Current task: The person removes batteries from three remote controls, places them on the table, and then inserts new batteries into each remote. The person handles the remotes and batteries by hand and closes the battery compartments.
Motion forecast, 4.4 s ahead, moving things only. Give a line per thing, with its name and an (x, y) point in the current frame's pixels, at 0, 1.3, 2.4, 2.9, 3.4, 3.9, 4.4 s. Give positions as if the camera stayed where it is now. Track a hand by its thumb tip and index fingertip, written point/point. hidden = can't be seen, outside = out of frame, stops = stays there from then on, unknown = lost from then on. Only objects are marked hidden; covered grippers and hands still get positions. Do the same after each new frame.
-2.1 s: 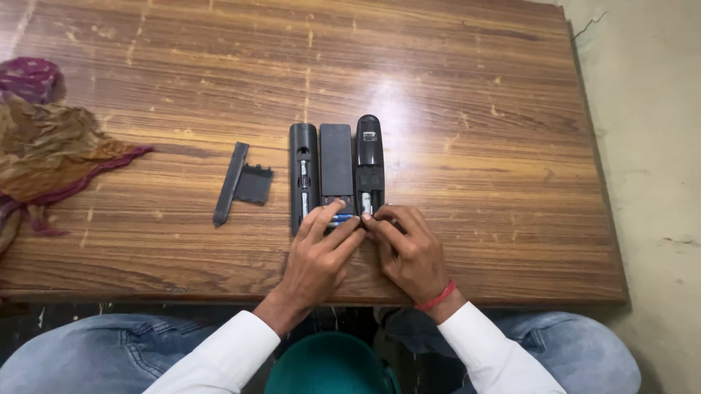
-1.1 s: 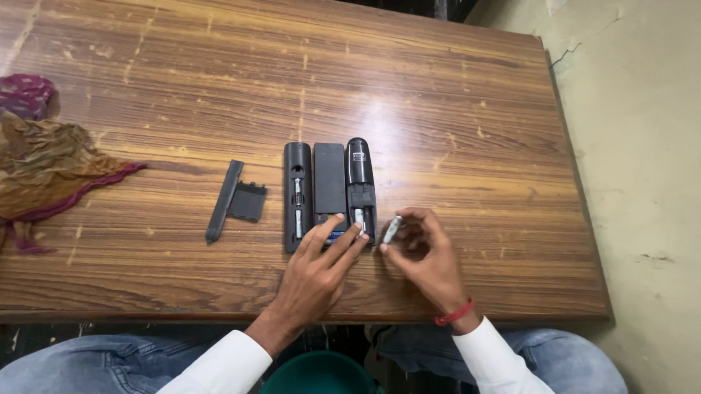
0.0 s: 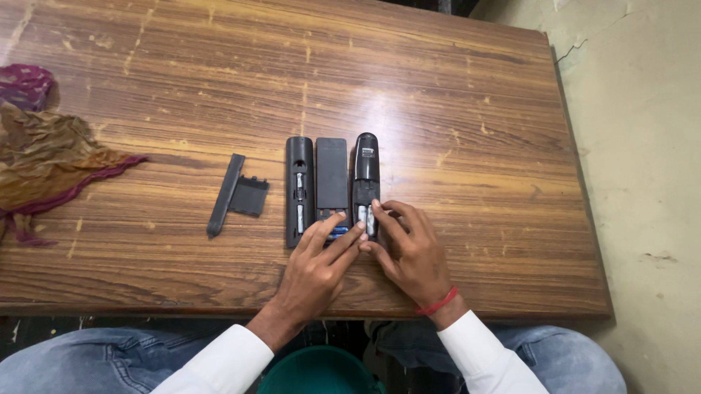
left hand: (342, 254)/(361, 239) (309, 222)/(303, 237) (296, 222)/(293, 205) (290, 223)/(293, 205) stops
right hand: (363, 245)/(374, 203) (362, 256)/(397, 261) (366, 251)/(387, 236) stops

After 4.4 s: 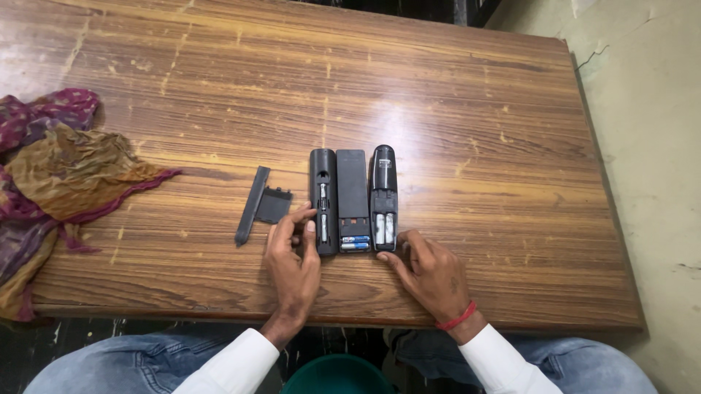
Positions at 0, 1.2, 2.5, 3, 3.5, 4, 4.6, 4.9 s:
flat black rectangular remote: (353, 200) (353, 200) (353, 200) (350, 203) (375, 186) (451, 186) (447, 200) (431, 213)
glossy black tapered remote: (383, 198) (383, 198) (383, 198) (383, 198) (383, 198) (383, 198) (366, 207) (355, 214)
right hand: (385, 257)/(402, 243) (384, 257)/(402, 243) (351, 266)/(359, 225) (354, 258)/(360, 225) (416, 218)/(413, 199) (504, 209)/(480, 201) (505, 205)/(485, 207) (490, 212)/(471, 214)

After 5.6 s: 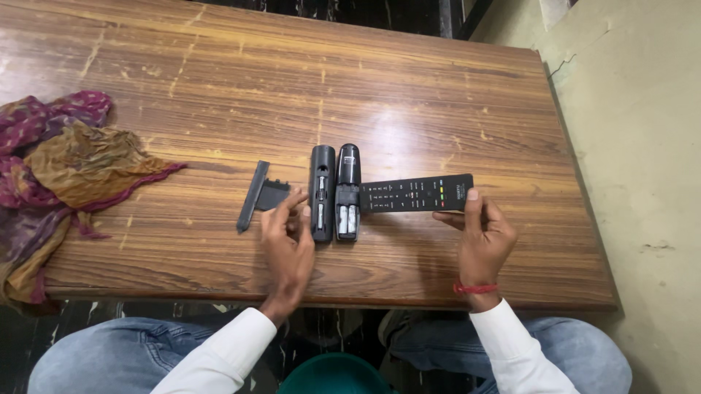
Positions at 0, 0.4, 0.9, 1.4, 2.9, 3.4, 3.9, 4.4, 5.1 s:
flat black rectangular remote: (416, 195) (364, 212) (345, 199) (329, 208) (323, 208) (317, 205) (327, 206) (327, 209) (279, 196)
blue and silver battery: (346, 224) (346, 224) (346, 224) (367, 242) (364, 210) stops
blue and silver battery: (365, 243) (365, 243) (365, 243) (365, 243) (365, 243) (358, 238) (363, 244) (385, 236) (374, 197)
left hand: (305, 213)/(304, 194) (350, 232)/(375, 231) (347, 232)/(353, 212) (349, 237)/(335, 205) (339, 238)/(327, 204) (344, 237)/(319, 197) (352, 241)/(333, 201) (346, 240)/(329, 203) (285, 217)/(278, 182)
right hand: (474, 193)/(454, 195) (396, 247)/(403, 230) (367, 259)/(381, 231) (361, 264)/(380, 230) (375, 248)/(375, 234) (356, 265)/(370, 233) (360, 263)/(372, 237) (394, 231)/(383, 231) (400, 224)/(395, 212)

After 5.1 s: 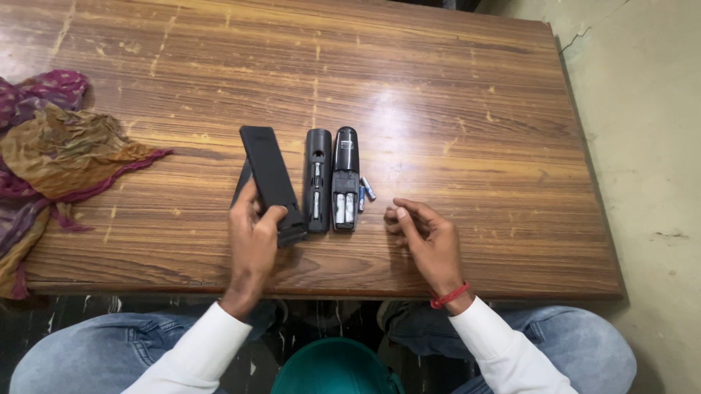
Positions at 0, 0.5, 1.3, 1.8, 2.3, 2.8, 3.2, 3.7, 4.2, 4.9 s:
flat black rectangular remote: (273, 185) (291, 185) (290, 186) (289, 186) (295, 184) (321, 190) (321, 189) (318, 182) stops
slim rounded black remote: (318, 181) (318, 181) (318, 181) (318, 181) (323, 181) (349, 183) stops
glossy black tapered remote: (345, 178) (345, 178) (345, 178) (345, 178) (351, 180) (377, 180) stops
silver-white battery: (349, 208) (349, 208) (349, 208) (349, 208) (349, 208) (349, 208) (349, 208) (349, 208) (349, 208) (378, 207)
blue and silver battery: (361, 199) (361, 199) (361, 199) (361, 199) (366, 201) (393, 204) stops
blue and silver battery: (368, 188) (368, 188) (368, 188) (374, 185) (373, 195) (397, 195) (397, 195) (394, 190) stops
left hand: (279, 208)/(271, 170) (289, 210)/(272, 188) (276, 200)/(271, 180) (291, 210)/(269, 186) (290, 203)/(274, 177) (325, 217)/(305, 187) (333, 256)/(303, 178) (335, 242)/(299, 178) (342, 244)/(318, 183) (368, 250)/(370, 215)
right hand: (400, 214)/(395, 201) (394, 220)/(390, 209) (391, 224)/(387, 211) (378, 220)/(377, 190) (373, 228)/(372, 205) (395, 219)/(399, 207) (397, 216)/(399, 189) (393, 216)/(393, 195) (390, 214)/(392, 192) (375, 222)/(384, 196)

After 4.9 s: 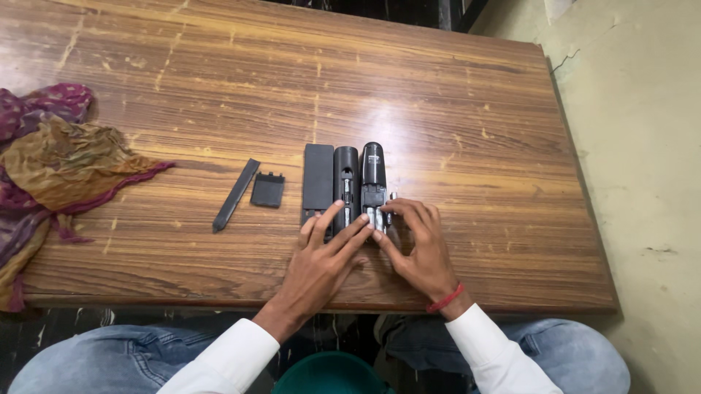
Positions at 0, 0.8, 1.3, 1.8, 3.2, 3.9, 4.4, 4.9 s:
silver-white battery: (379, 221) (376, 225) (381, 228) (403, 202) hidden hidden (397, 201) (397, 201)
silver-white battery: (370, 219) (370, 219) (370, 219) (370, 219) hidden hidden (410, 185) (409, 209)
left hand: (367, 263)/(369, 228) (367, 258)/(369, 230) (370, 260)/(370, 229) (372, 254)/(364, 222) (367, 255)/(367, 191) (370, 255)/(369, 193) (370, 257)/(366, 194) (371, 267)/(358, 186)
right hand: (374, 236)/(383, 210) (371, 252)/(383, 210) (367, 253)/(381, 217) (402, 200)/(409, 189) (382, 237)/(365, 230) (377, 241)/(365, 231) (412, 193)/(414, 178) (422, 201)/(422, 191)

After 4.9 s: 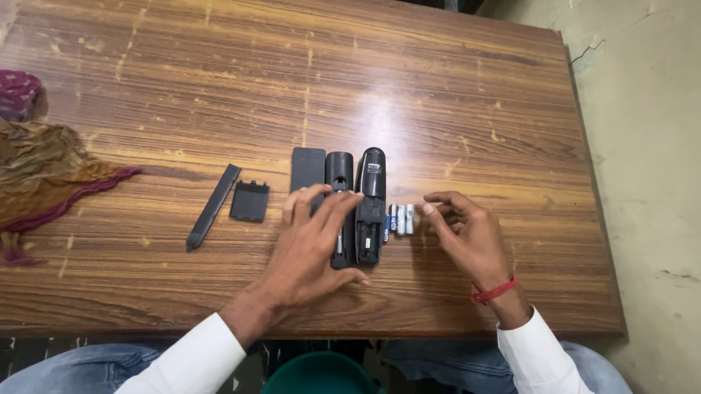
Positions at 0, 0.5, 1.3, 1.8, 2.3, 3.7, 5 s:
thin silver and black battery: (340, 201) (340, 201) (340, 201) (340, 204) (372, 239) (416, 224) (416, 224)
left hand: (369, 289)/(356, 196) (354, 266)/(334, 186) (347, 279)/(339, 183) (353, 253)/(344, 210) (367, 254)/(366, 241) (348, 281)/(338, 212) (351, 278)/(342, 218)
right hand: (426, 211)/(426, 198) (423, 211)/(423, 200) (415, 218)/(414, 205) (412, 219)/(411, 204) (381, 261)/(379, 241) (431, 209)/(432, 195) (424, 213)/(423, 200)

